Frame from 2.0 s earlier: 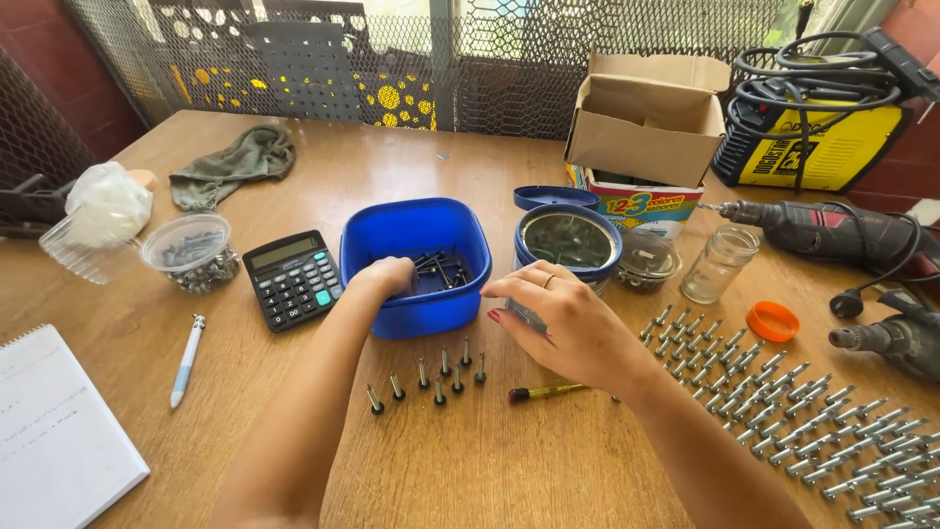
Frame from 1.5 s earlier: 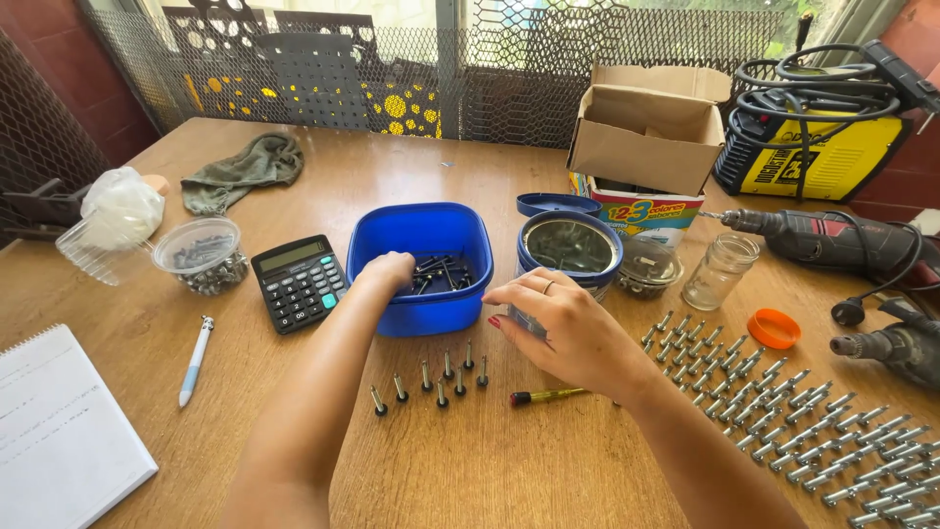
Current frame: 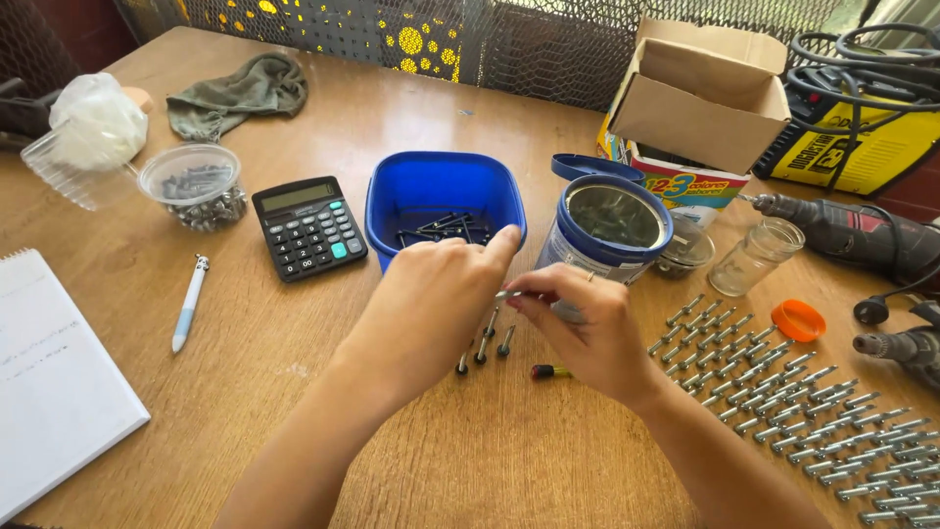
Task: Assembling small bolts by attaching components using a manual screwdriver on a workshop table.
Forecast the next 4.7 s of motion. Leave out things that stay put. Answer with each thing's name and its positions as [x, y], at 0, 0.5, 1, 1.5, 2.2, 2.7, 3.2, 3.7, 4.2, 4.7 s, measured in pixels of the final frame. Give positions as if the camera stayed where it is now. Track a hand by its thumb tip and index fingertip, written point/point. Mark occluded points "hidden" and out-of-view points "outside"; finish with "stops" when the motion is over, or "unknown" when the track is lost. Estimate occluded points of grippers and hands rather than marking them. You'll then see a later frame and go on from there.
silver bolt with black washer: [508, 295] [431, 386] [432, 381] [421, 385] stops
silver bolt with black washer: hidden hidden hidden hidden [447, 201] [332, 337] [378, 351] [385, 345] [401, 396] [405, 394]
left hand: [475, 284]/[509, 232] [473, 297]/[468, 271] [463, 279]/[454, 256] [431, 252]/[439, 238] [435, 225]/[429, 223] [357, 360]/[354, 351] [361, 371]/[366, 358] [344, 300]/[338, 278] [340, 307]/[345, 297] [354, 311]/[352, 297]
right hand: [516, 300]/[505, 294] [467, 369]/[435, 374] [458, 361]/[433, 358] [507, 308]/[500, 292] [479, 308]/[464, 292] [384, 356]/[369, 315] [389, 361]/[370, 345] [414, 340]/[392, 332] [422, 371]/[411, 389] [434, 349]/[423, 351]

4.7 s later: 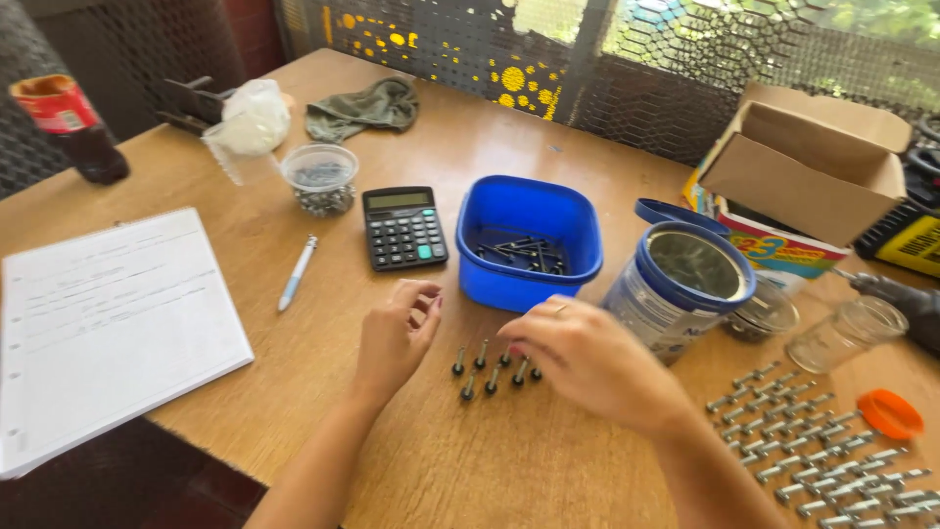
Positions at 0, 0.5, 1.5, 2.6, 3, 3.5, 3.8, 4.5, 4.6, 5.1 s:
yellow-handled screwdriver: [632, 412] [630, 412] hidden hidden hidden [607, 297] [598, 321] [529, 350] [519, 366] [511, 382]
silver bolt with black washer: [571, 368] [571, 368] hidden hidden [469, 376] [430, 418] [407, 426] [468, 403] [454, 416] [457, 440]
left hand: [440, 303]/[441, 290] [449, 313]/[450, 301] [440, 301]/[445, 289] [488, 333]/[490, 298] [485, 380]/[483, 349] [442, 381]/[460, 351] [419, 384]/[441, 381] [463, 420]/[483, 421] [461, 424]/[479, 434] [468, 433]/[481, 447]
right hand: [517, 346]/[505, 346] [655, 431]/[642, 399] unknown

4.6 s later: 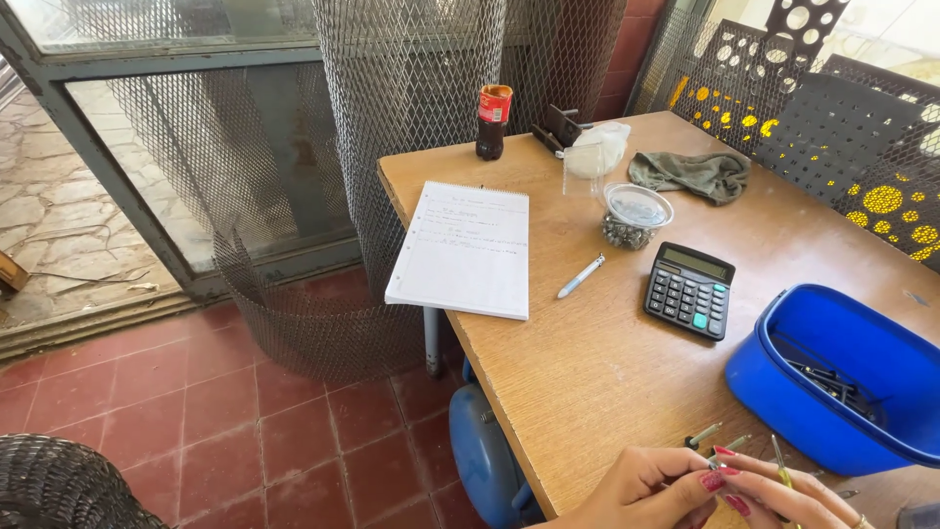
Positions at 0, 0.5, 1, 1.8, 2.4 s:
yellow-handled screwdriver: [786, 479] [776, 485] [769, 481] outside outside
silver bolt with black washer: [717, 466] [715, 486] [712, 483] [711, 480] [711, 491]
left hand: [716, 479]/[727, 501] [715, 492]/[720, 514] [712, 486]/[718, 510] [705, 481]/[737, 505] [703, 486]/outside
right hand: [734, 506]/[719, 472] [719, 518]/[712, 490] [715, 496]/[711, 477] [784, 525]/[752, 501] [767, 508]/[780, 506]

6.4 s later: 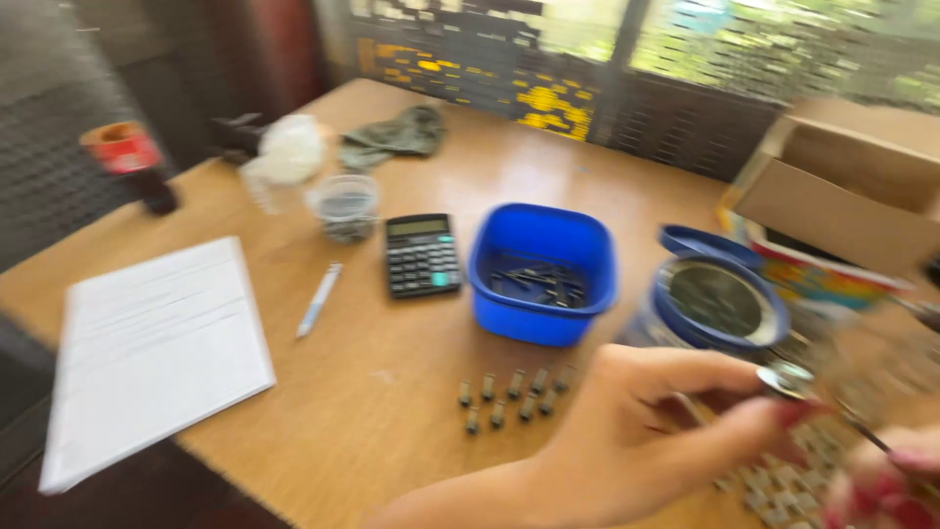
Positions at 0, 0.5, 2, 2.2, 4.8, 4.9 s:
yellow-handled screwdriver: [889, 453] outside outside outside hidden hidden
silver bolt with black washer: [784, 385] outside outside outside hidden hidden
left hand: [786, 419]/[807, 413] outside outside outside unknown
right hand: [887, 449]/[876, 500] outside outside outside unknown

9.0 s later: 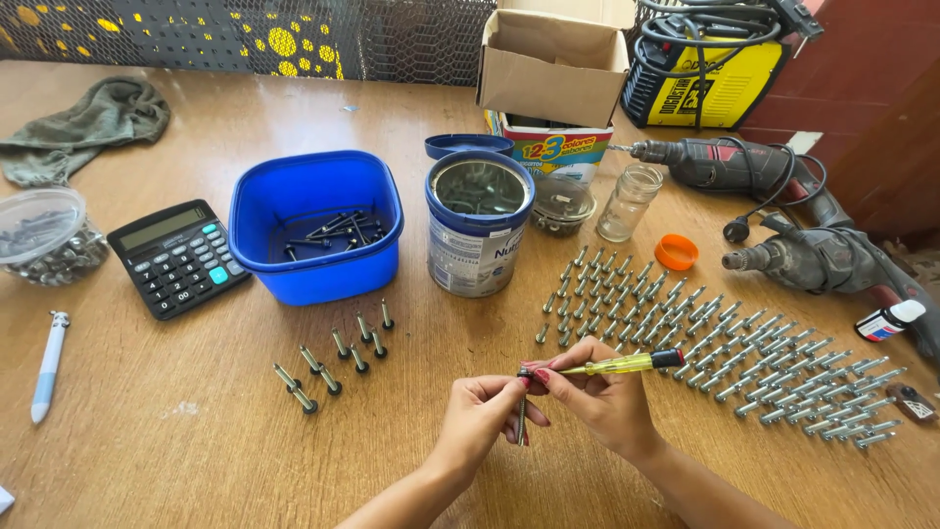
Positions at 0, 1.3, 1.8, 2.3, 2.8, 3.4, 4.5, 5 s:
left hand: [525, 377]/[544, 395] [527, 379]/[540, 381] [527, 380]/[540, 379] [528, 382]/[540, 385] [526, 381]/[541, 386] [525, 377]/[539, 379] stops

